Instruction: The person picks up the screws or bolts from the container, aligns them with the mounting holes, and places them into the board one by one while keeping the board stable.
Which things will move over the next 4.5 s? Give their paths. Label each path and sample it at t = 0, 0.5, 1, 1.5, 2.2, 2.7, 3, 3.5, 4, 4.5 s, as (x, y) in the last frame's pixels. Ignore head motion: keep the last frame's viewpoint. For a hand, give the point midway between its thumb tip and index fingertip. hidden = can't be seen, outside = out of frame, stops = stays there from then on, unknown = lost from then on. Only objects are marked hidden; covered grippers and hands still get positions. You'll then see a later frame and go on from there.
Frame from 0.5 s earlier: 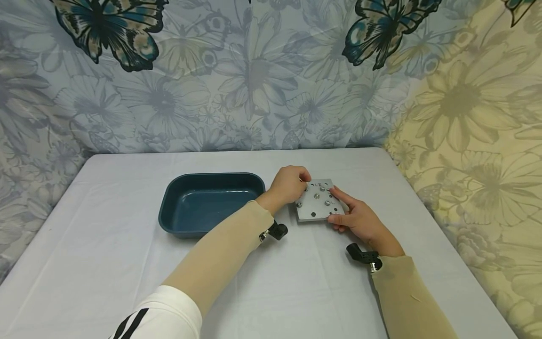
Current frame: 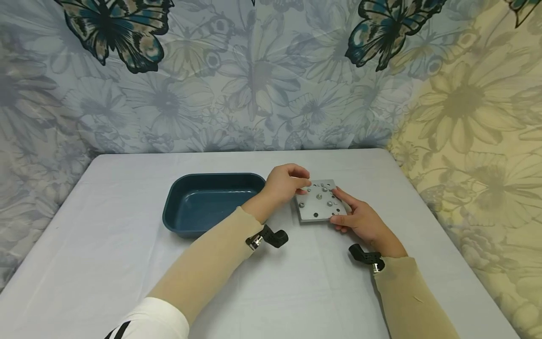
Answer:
small silver screw: hidden (257, 212) (257, 212) (257, 212) (257, 212) (257, 212) (257, 212) (257, 212) (257, 211) (255, 197)
left hand: (317, 179) (262, 182) (251, 222) (257, 229) (263, 214) (267, 215) (266, 215) (266, 217) (267, 211) (265, 196)

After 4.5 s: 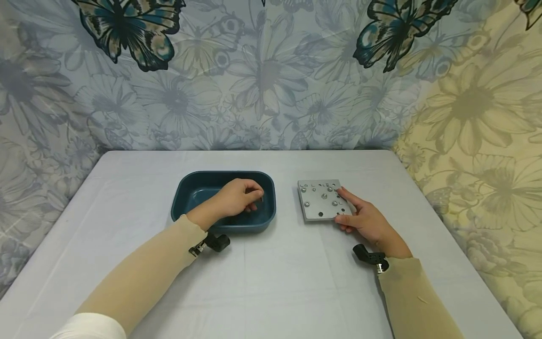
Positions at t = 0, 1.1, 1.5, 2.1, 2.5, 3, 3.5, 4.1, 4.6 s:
small silver screw: (262, 195) (286, 179) (304, 175) (315, 174) (318, 178) (319, 180) stops
left hand: (271, 195) (295, 178) (312, 172) (325, 173) (327, 175) (328, 176) (330, 178) (331, 178) (327, 166)

